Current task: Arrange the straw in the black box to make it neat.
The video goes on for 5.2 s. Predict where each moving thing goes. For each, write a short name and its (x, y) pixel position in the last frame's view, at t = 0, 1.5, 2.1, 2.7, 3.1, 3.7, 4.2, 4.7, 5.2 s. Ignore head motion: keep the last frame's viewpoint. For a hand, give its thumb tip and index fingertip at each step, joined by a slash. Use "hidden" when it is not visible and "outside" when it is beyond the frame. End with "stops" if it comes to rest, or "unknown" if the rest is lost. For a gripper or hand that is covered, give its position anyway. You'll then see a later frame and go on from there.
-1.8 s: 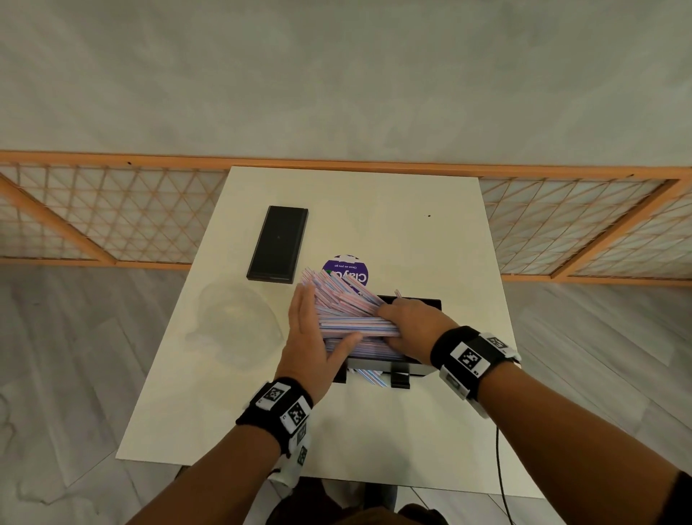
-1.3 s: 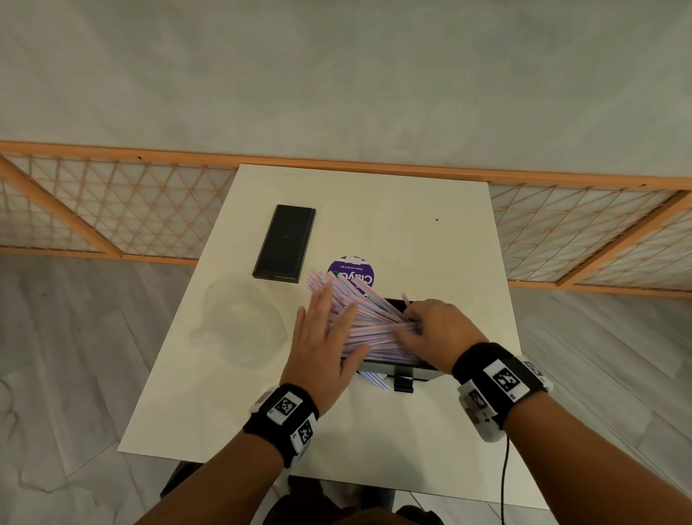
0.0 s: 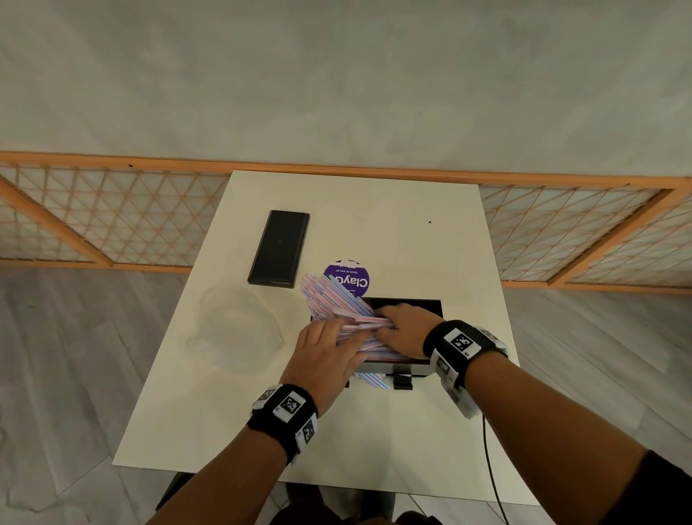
bundle of pink and blue straws: (350, 318) (349, 318) (336, 309) (341, 319) (334, 306) (350, 315) (359, 319) stops
left hand: (361, 355)/(361, 332) (363, 353)/(338, 325) (364, 355)/(340, 317) (349, 352)/(299, 291) (345, 337)/(291, 272) (356, 327)/(326, 285) (367, 348)/(364, 315) (362, 366)/(365, 327) (372, 356)/(379, 344)
right hand: (374, 332)/(379, 327) (374, 333)/(373, 323) (358, 316)/(355, 302) (363, 332)/(358, 316) (342, 327)/(341, 308) (371, 333)/(371, 309) (377, 336)/(374, 329) (402, 322)/(405, 321) (397, 320)/(401, 313)

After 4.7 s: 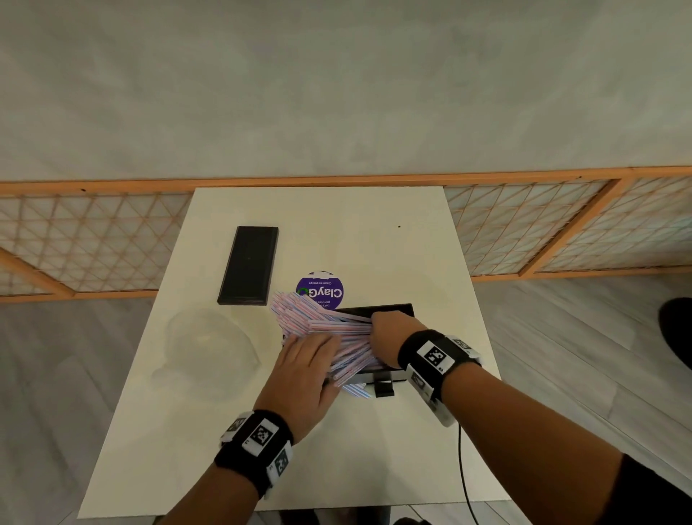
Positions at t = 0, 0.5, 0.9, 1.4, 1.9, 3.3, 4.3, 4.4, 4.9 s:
bundle of pink and blue straws: (337, 337) (336, 334) (338, 342) (338, 344) (346, 347) (350, 344) (339, 336) (337, 336) (353, 340)
small bunch of striped straws: hidden hidden hidden (309, 298) (331, 303) (366, 246) hidden hidden hidden
left hand: (337, 382)/(338, 342) (347, 371)/(353, 358) (325, 363)/(332, 349) (323, 368)/(330, 353) (324, 363)/(330, 349) (339, 328)/(301, 322) (337, 344)/(324, 325) (350, 358)/(331, 334) (346, 353)/(329, 322)
right hand: (376, 332)/(379, 330) (370, 331)/(375, 322) (321, 312)/(319, 294) (313, 314)/(318, 305) (331, 313)/(335, 304) (377, 220)/(372, 228) (366, 322)/(355, 327) (369, 326)/(355, 332) (411, 302)/(414, 295)

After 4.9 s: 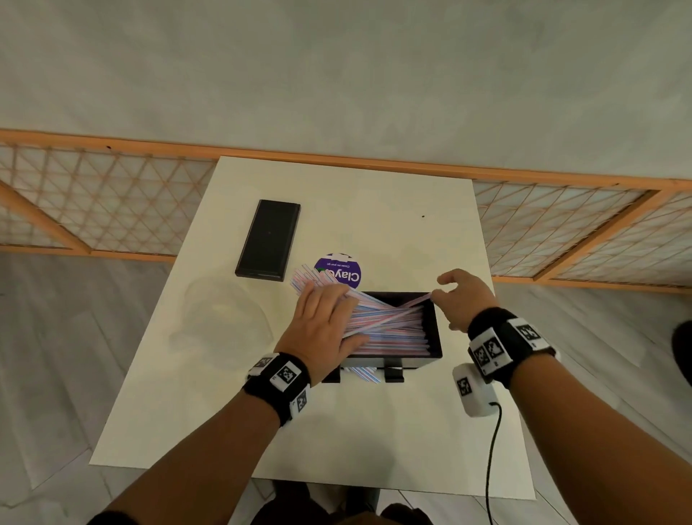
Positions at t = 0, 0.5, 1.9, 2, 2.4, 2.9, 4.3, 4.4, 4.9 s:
bundle of pink and blue straws: (373, 325) (369, 326) (347, 329) (351, 332) (356, 329) (365, 333) (358, 330) (364, 331) (369, 329)
small bunch of striped straws: hidden hidden hidden hidden (328, 283) (349, 270) hidden hidden hidden
left hand: (365, 337)/(349, 305) (341, 335)/(349, 323) (352, 355)/(335, 302) (355, 355)/(341, 301) (353, 357)/(341, 318) (352, 354)/(340, 315) (348, 347)/(336, 301) (349, 345)/(350, 303) (378, 364)/(355, 307)
right hand: (436, 293)/(439, 286) (423, 287)/(425, 291) (345, 303)/(350, 308) (341, 306)/(352, 315) (325, 292)/(337, 287) (338, 260)/(348, 271) (347, 288)/(356, 299) (358, 297)/(368, 308) (383, 373)/(385, 323)

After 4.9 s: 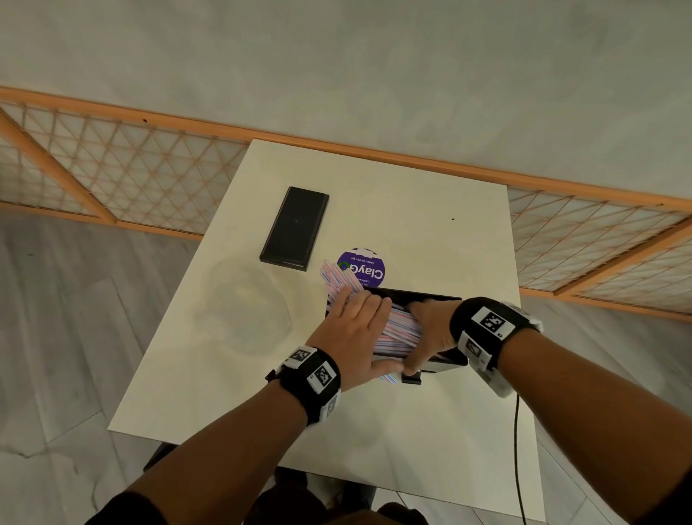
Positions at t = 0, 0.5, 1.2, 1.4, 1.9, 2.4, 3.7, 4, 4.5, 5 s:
bundle of pink and blue straws: (394, 329) (396, 331) (395, 322) (389, 325) (385, 320) (400, 322) (370, 326) (380, 319) stops
small bunch of striped straws: hidden hidden hidden (336, 278) (346, 253) (362, 233) hidden hidden hidden hidden
left hand: (401, 366)/(381, 305) (397, 362)/(382, 307) (366, 339)/(384, 312) (369, 350)/(388, 326) (376, 336)/(370, 337) (377, 336)/(370, 329) (334, 322)/(337, 297) (362, 327)/(344, 293) (343, 279)/(329, 262) (345, 286)/(341, 282)
right hand: (406, 376)/(410, 324) (405, 379)/(401, 344) (340, 278)/(348, 261) (332, 296)/(340, 286) (335, 268)/(349, 263) (349, 213)/(361, 210) (361, 320)/(361, 290) (404, 346)/(408, 320) (406, 333)/(407, 326) (404, 337)/(411, 330)

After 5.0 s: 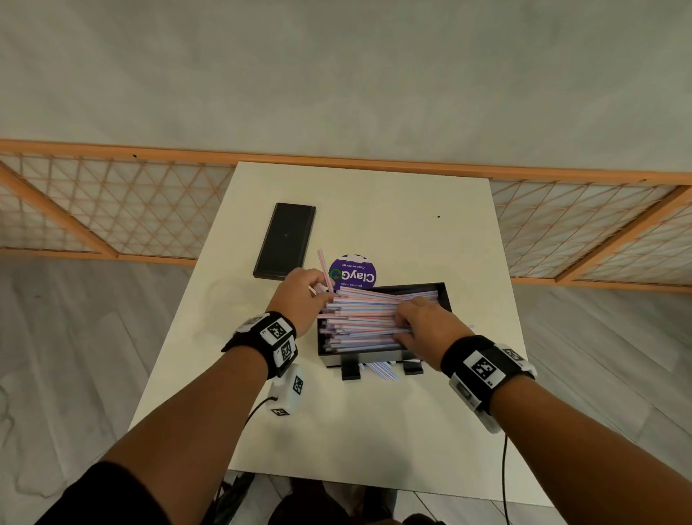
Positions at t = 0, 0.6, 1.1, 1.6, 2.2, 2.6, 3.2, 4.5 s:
bundle of pink and blue straws: (370, 319) (370, 321) (368, 318) (370, 323) (372, 323) (373, 323) (394, 319) (391, 319)
few pink and blue straws: (325, 276) (308, 277) (297, 269) (318, 242) hidden hidden hidden hidden
left hand: (334, 292)/(330, 289) (312, 279)/(315, 277) (286, 258)/(291, 256) (289, 226)/(288, 223) (337, 289)/(312, 279) (341, 290)/(337, 289) (389, 341)/(374, 299) (382, 358)/(362, 298)
right hand: (395, 336)/(401, 327) (398, 336)/(405, 326) (395, 340)/(400, 318) (376, 309)/(392, 219) (398, 315)/(390, 297) (393, 308)/(391, 303) (413, 343)/(415, 350) (396, 385)/(397, 379)

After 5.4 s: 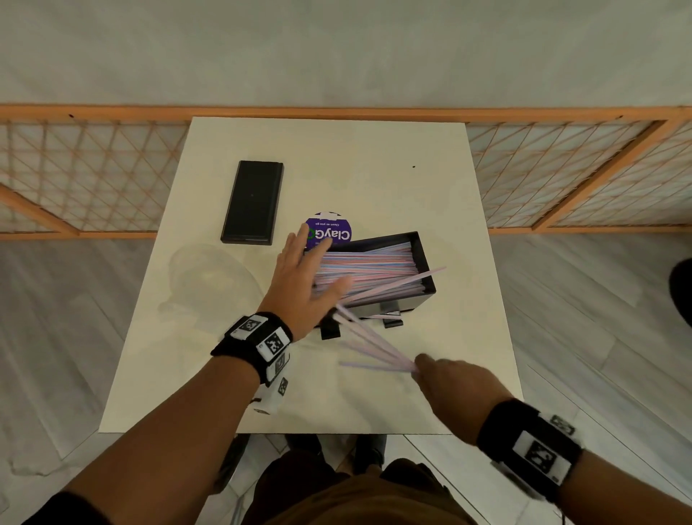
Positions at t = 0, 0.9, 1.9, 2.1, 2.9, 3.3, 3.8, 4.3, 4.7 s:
black straw dispenser box: (362, 278) (358, 281) (362, 279) (363, 279) (361, 280) (361, 280) (361, 280) (360, 280) (349, 271)
single pink straw: (378, 317) (378, 317) (385, 316) (387, 316) (374, 320) (387, 319) (379, 321) (429, 332) (485, 297)
left hand: (348, 280)/(329, 240) (344, 284)/(322, 245) (352, 301)/(329, 256) (353, 300)/(329, 257) (351, 301)/(329, 258) (372, 315)/(354, 297) (374, 321)/(378, 334) (385, 322)/(382, 335) (364, 298)/(381, 327)
right hand: (414, 372)/(423, 375) (387, 255)/(392, 246) (391, 318)/(398, 317) (389, 319)/(398, 316) (393, 318)/(390, 322) (403, 334)/(399, 324) (393, 328)/(396, 329) (476, 344)/(484, 348) (545, 318)/(551, 317)

